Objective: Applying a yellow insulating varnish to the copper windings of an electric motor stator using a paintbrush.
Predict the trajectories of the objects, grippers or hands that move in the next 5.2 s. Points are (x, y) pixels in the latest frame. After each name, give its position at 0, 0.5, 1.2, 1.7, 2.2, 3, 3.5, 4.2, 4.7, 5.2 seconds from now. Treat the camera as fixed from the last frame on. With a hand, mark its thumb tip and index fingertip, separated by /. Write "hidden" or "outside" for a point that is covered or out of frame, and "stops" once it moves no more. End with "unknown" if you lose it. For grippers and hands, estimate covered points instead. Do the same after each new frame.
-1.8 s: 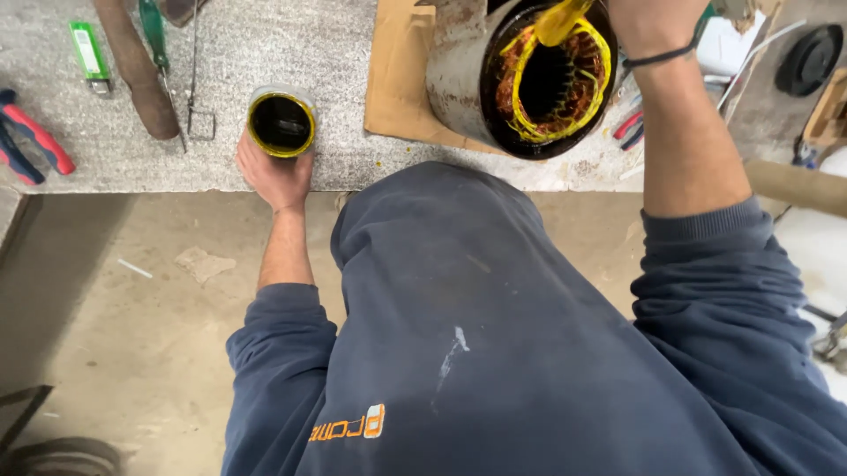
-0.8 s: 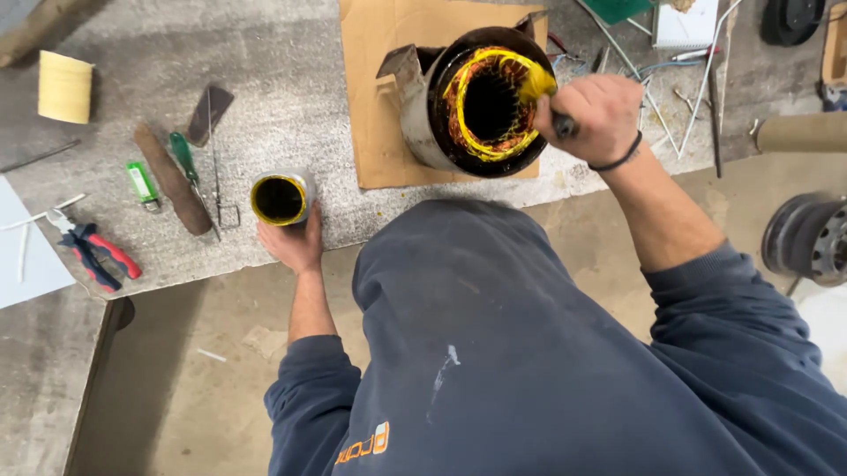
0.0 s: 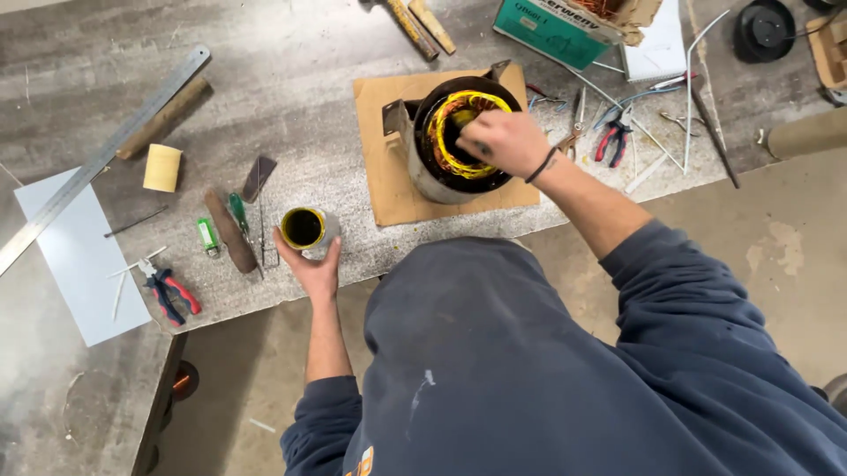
metal varnish can with yellow rim: (307, 230) (309, 233) (337, 257) (405, 287) (429, 294) (427, 213) (434, 199) (372, 228) (347, 253) (346, 254)
black-handled paintbrush: (471, 132) (497, 139) (554, 124) (461, 262) (476, 280) (509, 170) (537, 146) (542, 82) (481, 111) (486, 119)
left hand: (339, 240)/(275, 228) (338, 240)/(282, 230) (360, 263)/(305, 255) (433, 299)/(389, 291) (461, 295)/(420, 298) (457, 222)/(417, 204) (465, 211)/(425, 187) (405, 227)/(345, 230) (377, 250)/(323, 261) (374, 250)/(320, 257)
right hand: (463, 141)/(478, 140) (491, 133)/(499, 136) (585, 109)/(583, 111) (472, 266)/(469, 248) (482, 293)/(467, 281) (541, 156)/(556, 135) (575, 132)/(586, 119) (591, 57)/(582, 58) (486, 76)/(498, 75) (492, 80)/(504, 79)

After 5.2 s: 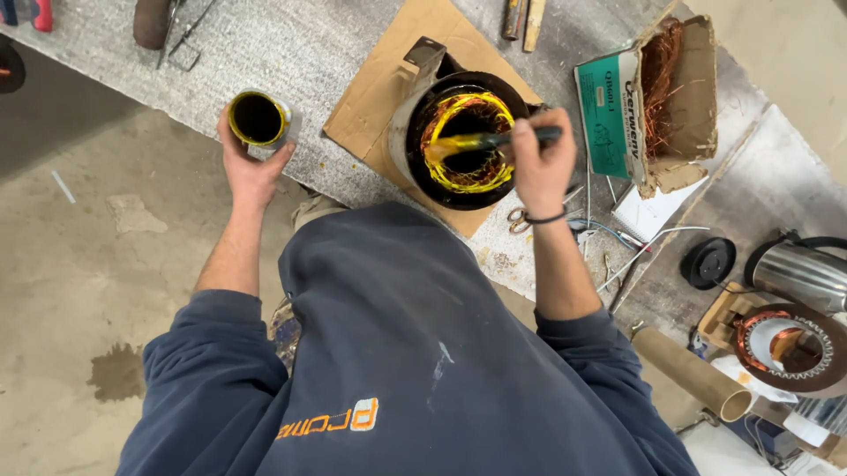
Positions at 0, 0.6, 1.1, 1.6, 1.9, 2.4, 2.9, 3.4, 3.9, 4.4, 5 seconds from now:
black-handled paintbrush: (490, 141) (481, 168) (495, 114) (498, 168) (527, 182) (485, 166) (481, 175) (509, 132) (501, 134) (497, 155) (535, 149)
left hand: (292, 144)/(230, 99) (282, 216)/(245, 191) (303, 232)/(282, 211) (314, 232)/(295, 214) (309, 218)/(291, 198) (304, 222)/(288, 204) (299, 196)/(290, 178) (294, 191)/(283, 175) (293, 188)/(283, 179) stops
right hand: (526, 116)/(536, 126) (499, 165)/(506, 164) (529, 116)/(533, 119) (533, 157)/(536, 159) (548, 167)/(552, 171) (511, 161)/(518, 162) (519, 175)/(528, 179) (538, 134)/(543, 141) (513, 143)/(522, 148) (483, 188)/(489, 182) (518, 140)/(539, 144)

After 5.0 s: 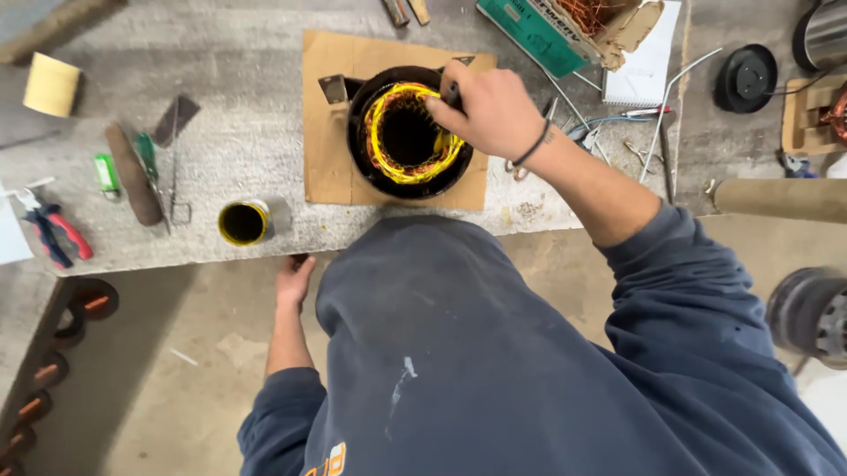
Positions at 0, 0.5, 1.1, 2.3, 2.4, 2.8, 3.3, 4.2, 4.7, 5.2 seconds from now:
black-handled paintbrush: (447, 100) (447, 113) (472, 126) (487, 172) (475, 182) (485, 177) (399, 194) (378, 117) (364, 68) (389, 40)
left hand: (313, 257)/(306, 251) (318, 279)/(313, 270) (324, 273)/(316, 266) (341, 275)/(328, 268) (340, 278)/(327, 271) (337, 278)/(325, 271) (334, 283)/(323, 275) (294, 278)/(289, 271) (273, 262)/(269, 253) (279, 248)/(274, 243)
right hand: (428, 104)/(449, 94) (434, 109)/(453, 96) (471, 112)/(492, 105) (490, 179)/(500, 182) (472, 197)/(485, 200) (484, 189)/(499, 197) (391, 191)/(395, 185) unknown

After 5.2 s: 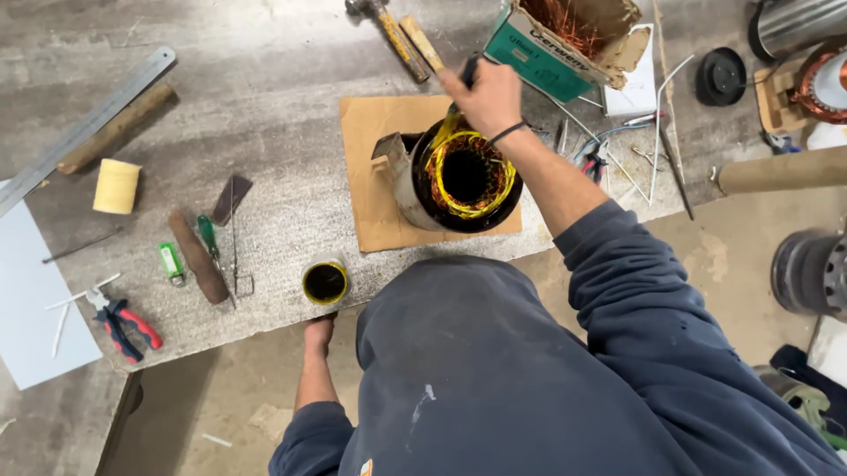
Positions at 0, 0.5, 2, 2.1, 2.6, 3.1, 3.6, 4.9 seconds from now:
metal varnish can with yellow rim: (326, 279) (326, 279) (326, 279) (326, 279) (326, 279) (326, 279) (334, 281) (311, 440)
black-handled paintbrush: (458, 103) (516, 98) (500, 99) (498, 110) (485, 178) (512, 187) (476, 221) (328, 360)
left hand: (335, 304)/(326, 300) (346, 300)/(333, 290) (351, 300)/(339, 289) (351, 300)/(339, 290) (350, 303)/(341, 294) (358, 313)/(357, 312) (355, 292)/(298, 271) (340, 399)/(276, 423)
right hand: (438, 75)/(464, 93) (504, 66)/(517, 82) (495, 62)/(498, 70) unknown

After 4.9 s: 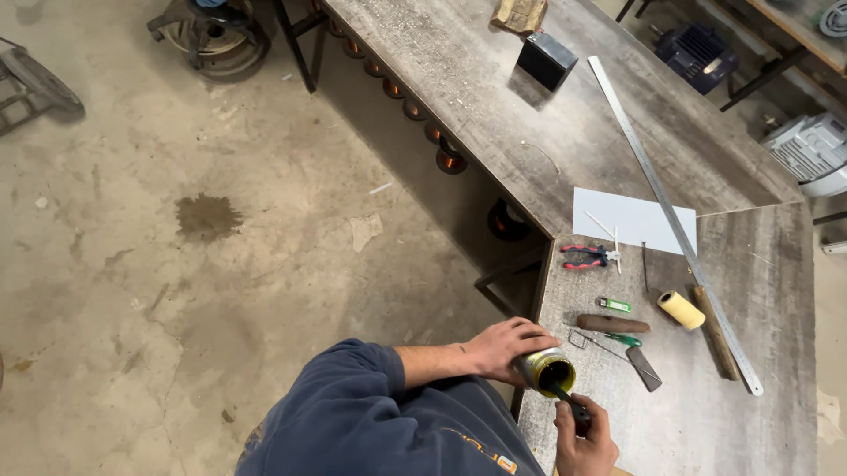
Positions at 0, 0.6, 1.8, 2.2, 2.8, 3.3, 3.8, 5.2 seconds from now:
metal varnish can with yellow rim: (543, 366) (553, 378) (551, 381) (551, 405) (569, 456) outside outside (561, 465)
black-handled paintbrush: (565, 397) (571, 401) (581, 419) (586, 444) outside outside outside outside
left hand: (531, 388)/(559, 345) (541, 398)/(571, 354) (532, 408)/(563, 358) (534, 432)/(565, 382) outside/(588, 441) outside outside outside/(580, 451)
right hand: (562, 406)/(576, 400) (561, 402)/(575, 392) (594, 441)/(617, 453) (622, 475)/(618, 462) outside outside outside outside

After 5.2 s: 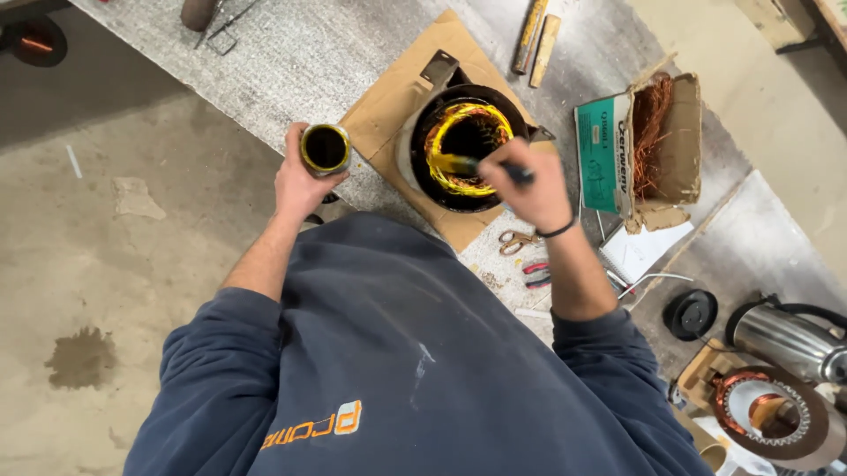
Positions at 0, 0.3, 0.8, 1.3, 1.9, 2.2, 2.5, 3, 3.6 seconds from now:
black-handled paintbrush: (480, 168) (464, 180) (501, 135) (521, 148) (535, 157) (515, 148) (485, 148) (503, 153) (506, 155)
left hand: (347, 174)/(305, 126) (347, 174)/(305, 128) (349, 173)/(305, 127) (348, 172)/(306, 122) (345, 172)/(306, 121) (345, 172)/(307, 121) (347, 171)/(310, 123) (342, 169)/(307, 118) (294, 172)/(290, 140)
right hand: (478, 167)/(489, 164) (461, 184)/(471, 170) (514, 111)/(519, 122) (537, 127)/(538, 146) (555, 129)/(558, 150) (520, 113)/(536, 129) (482, 128)/(497, 132) (475, 150)/(503, 166) (500, 168)/(504, 165)

